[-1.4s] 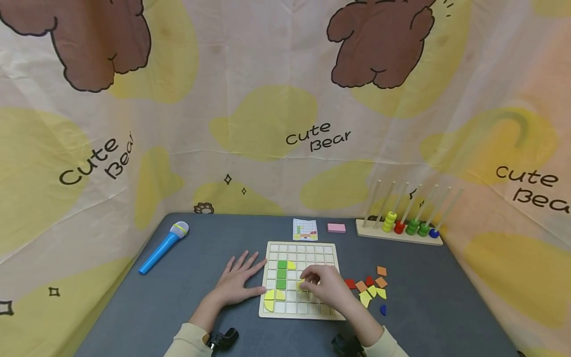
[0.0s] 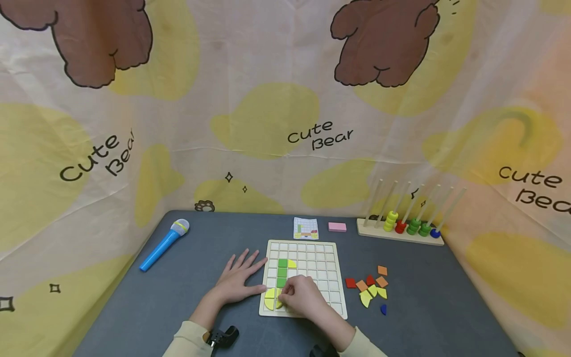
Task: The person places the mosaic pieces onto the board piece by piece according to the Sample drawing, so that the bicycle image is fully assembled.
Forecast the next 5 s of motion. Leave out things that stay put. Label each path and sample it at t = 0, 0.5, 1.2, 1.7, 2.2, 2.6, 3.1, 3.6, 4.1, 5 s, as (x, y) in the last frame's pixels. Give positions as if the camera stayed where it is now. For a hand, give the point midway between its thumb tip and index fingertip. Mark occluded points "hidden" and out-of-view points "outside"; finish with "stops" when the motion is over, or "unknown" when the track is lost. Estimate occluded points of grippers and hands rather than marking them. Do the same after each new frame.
orange square tile: (362, 286) (362, 286) (362, 286) (362, 286) (362, 286) (362, 286) (361, 285) (361, 284) (360, 282) (350, 269)
right hand: (276, 300) (276, 303) (292, 290) (318, 285) (337, 283) (354, 277) (362, 284) (359, 289) (358, 286) (345, 269)

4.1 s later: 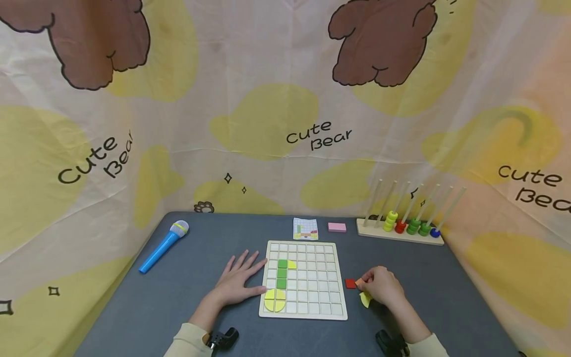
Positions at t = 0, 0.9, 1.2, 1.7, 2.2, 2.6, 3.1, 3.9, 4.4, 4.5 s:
orange square tile: (360, 283) (350, 270) (340, 271) (328, 277) (312, 284) (302, 285) (292, 292) stops
right hand: (358, 287) (345, 269) (337, 271) (323, 277) (308, 283) (297, 287) (287, 291) (286, 296) (296, 287) (299, 284)

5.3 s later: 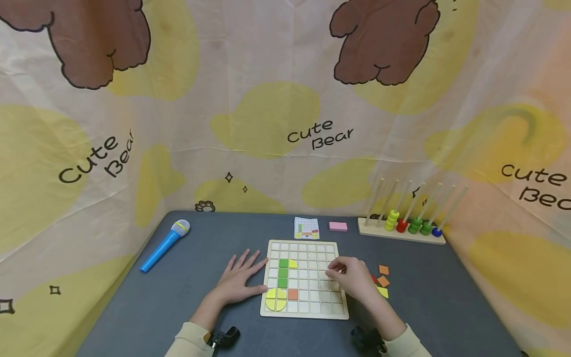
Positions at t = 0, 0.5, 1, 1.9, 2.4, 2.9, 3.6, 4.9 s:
orange square tile: (384, 270) hidden hidden (384, 270) (383, 270) (384, 271) (370, 258) (331, 277)
right hand: (323, 272) (345, 265) (368, 260) (385, 266) (382, 269) (381, 272) (367, 260) (327, 278)

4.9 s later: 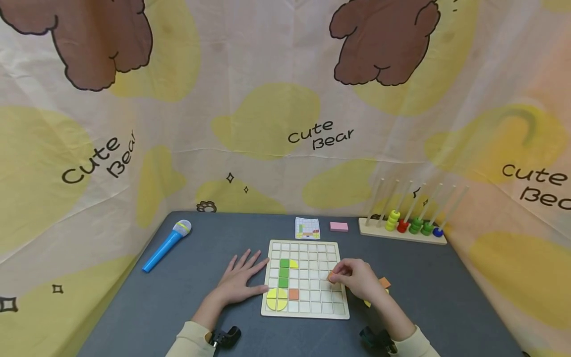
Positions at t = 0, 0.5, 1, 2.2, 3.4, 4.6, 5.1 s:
orange square tile: (331, 277) (318, 288) (308, 291) (305, 294) stops
right hand: (328, 278) (314, 287) (305, 291) (299, 295) (340, 271) (382, 280) (381, 282)

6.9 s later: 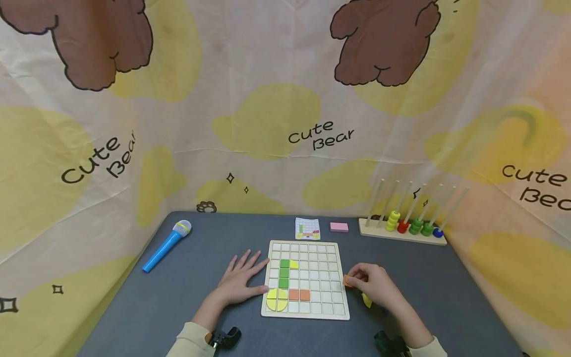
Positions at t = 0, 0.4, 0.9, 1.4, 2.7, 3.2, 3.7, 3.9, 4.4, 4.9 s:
orange square tile: (347, 281) (335, 284) (322, 290) (315, 294) stops
right hand: (344, 280) (331, 282) (318, 290) (311, 295) (337, 276) (359, 273) (370, 279) stops

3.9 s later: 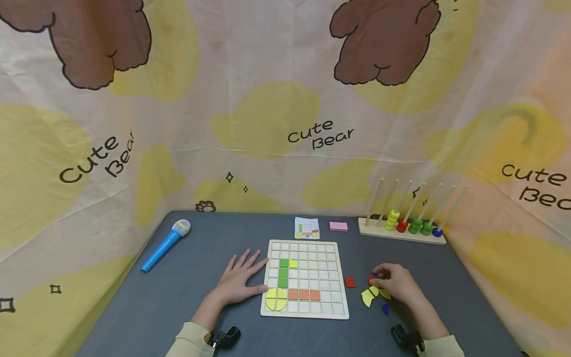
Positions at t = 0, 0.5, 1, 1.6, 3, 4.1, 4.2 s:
red quarter-circle tile: (371, 281) (371, 281) (370, 279) (357, 272) (325, 286) stops
right hand: (369, 279) (368, 280) (371, 280) (356, 271) (321, 283) (344, 276) (345, 277)

